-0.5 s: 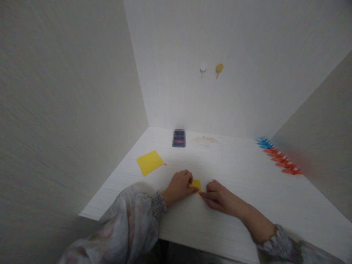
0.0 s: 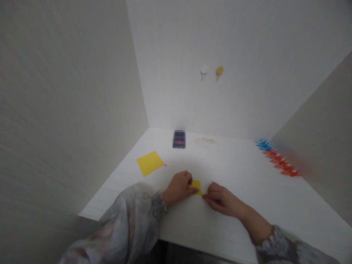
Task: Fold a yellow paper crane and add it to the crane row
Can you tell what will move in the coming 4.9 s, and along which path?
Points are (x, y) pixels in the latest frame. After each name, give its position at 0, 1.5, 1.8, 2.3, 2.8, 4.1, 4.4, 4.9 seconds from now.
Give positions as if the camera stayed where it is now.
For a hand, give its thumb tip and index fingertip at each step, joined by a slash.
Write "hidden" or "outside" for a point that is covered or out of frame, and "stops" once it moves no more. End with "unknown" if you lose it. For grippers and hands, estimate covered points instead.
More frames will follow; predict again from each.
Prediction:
left hand: (198, 191)/(191, 184) (193, 189)/(191, 182) (195, 190)/(191, 181) (188, 185)/(191, 180) (192, 186)/(191, 180) (192, 186)/(193, 184) (196, 186)/(199, 188) (199, 193)/(200, 192)
right hand: (207, 200)/(203, 202) (205, 202)/(201, 201) (204, 201)/(201, 201) (205, 200)/(202, 201) (206, 199)/(204, 202) (206, 199)/(206, 202) (208, 186)/(202, 183) (205, 195)/(200, 191)

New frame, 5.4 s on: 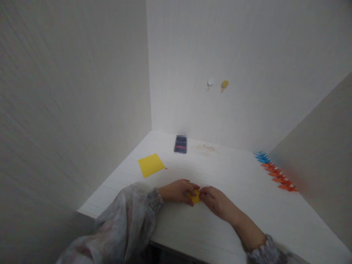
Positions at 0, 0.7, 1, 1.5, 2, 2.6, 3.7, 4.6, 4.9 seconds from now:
left hand: (194, 207)/(198, 198) (195, 203)/(196, 201) (194, 199)/(196, 201) (194, 200)/(195, 200) (194, 201)/(195, 201) (194, 200)/(195, 201) (197, 203)/(195, 199) (197, 197)/(197, 196) (199, 200)/(195, 196)
right hand: (203, 199)/(198, 199) (205, 202)/(199, 200) (204, 200)/(199, 200) (205, 200)/(199, 199) (201, 196)/(199, 197) (200, 192)/(200, 195) stops

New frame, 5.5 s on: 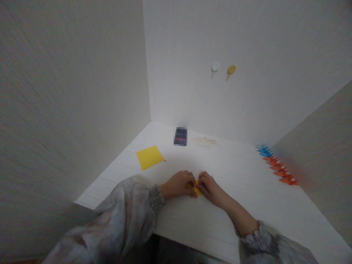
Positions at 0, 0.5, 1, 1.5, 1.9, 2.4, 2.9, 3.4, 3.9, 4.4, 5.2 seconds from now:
left hand: (199, 199)/(194, 188) (197, 200)/(194, 188) (197, 201)/(195, 189) (197, 201)/(196, 189) (196, 198)/(198, 192) (195, 199)/(197, 192) (195, 198)/(197, 192) (195, 198)/(196, 192) (195, 198)/(197, 191) (195, 198)/(199, 191) (197, 207)/(201, 191)

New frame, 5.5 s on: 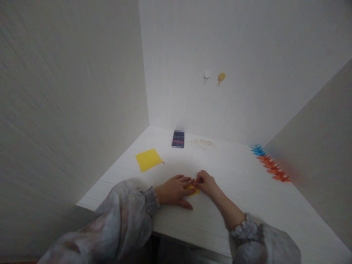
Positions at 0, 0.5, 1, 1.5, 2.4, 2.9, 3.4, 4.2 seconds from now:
left hand: (191, 211)/(198, 191) (188, 216)/(195, 194) (186, 213)/(192, 198) (193, 204)/(198, 188) (190, 209)/(192, 196) (189, 210)/(192, 196) (190, 211)/(192, 196) (190, 204)/(193, 197)

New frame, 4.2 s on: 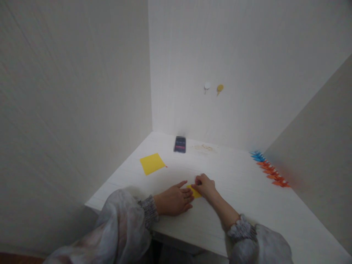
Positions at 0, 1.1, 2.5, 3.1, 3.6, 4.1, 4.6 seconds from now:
small folded yellow origami paper: (194, 191) (193, 192) (193, 182) (192, 182) (193, 180) (195, 174) (195, 177)
left hand: (192, 207)/(195, 201) (192, 193)/(192, 187) (190, 177)/(195, 175) (192, 177)/(195, 177) (193, 188)/(197, 172) (193, 177)/(191, 170) (194, 176)/(191, 175)
right hand: (193, 185)/(196, 185) (196, 195)/(198, 192) (199, 189)/(196, 183) (198, 187)/(193, 188) (195, 189)/(192, 189) (198, 183)/(202, 170) (199, 180)/(201, 172)

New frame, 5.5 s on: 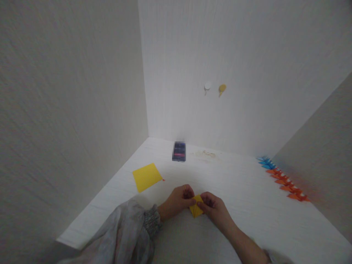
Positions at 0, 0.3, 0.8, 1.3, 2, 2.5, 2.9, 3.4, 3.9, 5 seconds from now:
left hand: (197, 202)/(193, 198) (193, 202)/(192, 200) (191, 201)/(192, 199) (190, 201)/(192, 201) (191, 202)/(193, 205) (192, 204)/(196, 202) (196, 211)/(195, 200) (196, 212)/(194, 200) (198, 215)/(194, 201) (198, 217)/(193, 206)

